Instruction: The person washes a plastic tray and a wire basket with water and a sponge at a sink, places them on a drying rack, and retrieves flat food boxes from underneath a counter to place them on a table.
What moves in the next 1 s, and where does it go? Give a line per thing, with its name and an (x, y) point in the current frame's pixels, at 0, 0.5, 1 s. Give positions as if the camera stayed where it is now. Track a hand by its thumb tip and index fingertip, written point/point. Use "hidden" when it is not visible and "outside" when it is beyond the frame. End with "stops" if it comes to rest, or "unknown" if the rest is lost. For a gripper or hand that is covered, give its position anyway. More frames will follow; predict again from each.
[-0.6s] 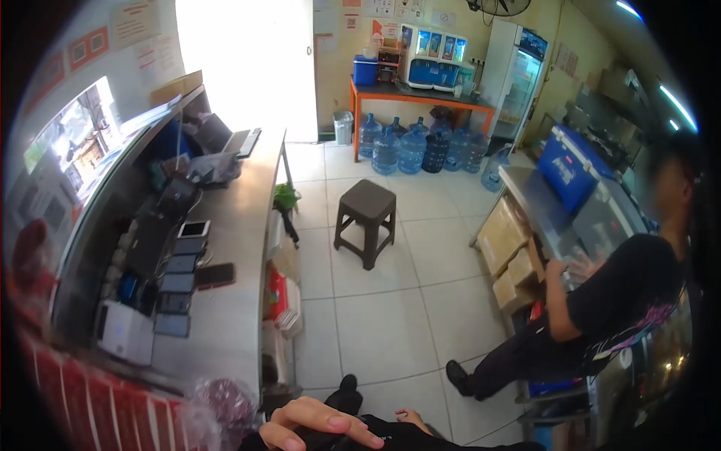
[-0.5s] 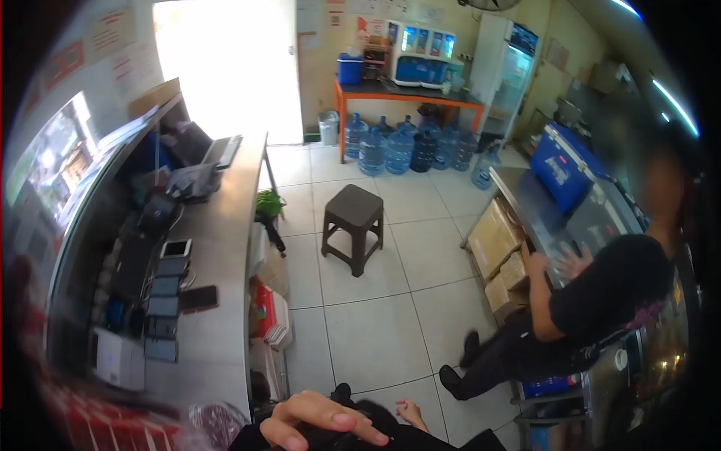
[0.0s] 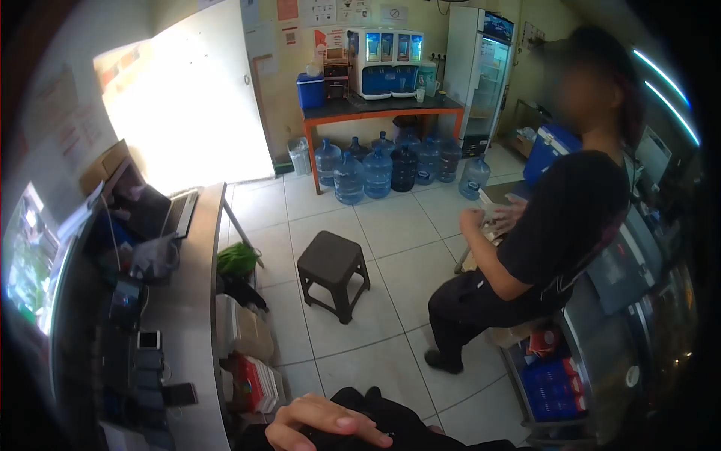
left hand: outside/(293, 436) (372, 182)/(387, 160) (394, 112)/(402, 102)
right hand: (423, 433)/(423, 434) (428, 341)/(430, 339) (442, 290)/(441, 294)

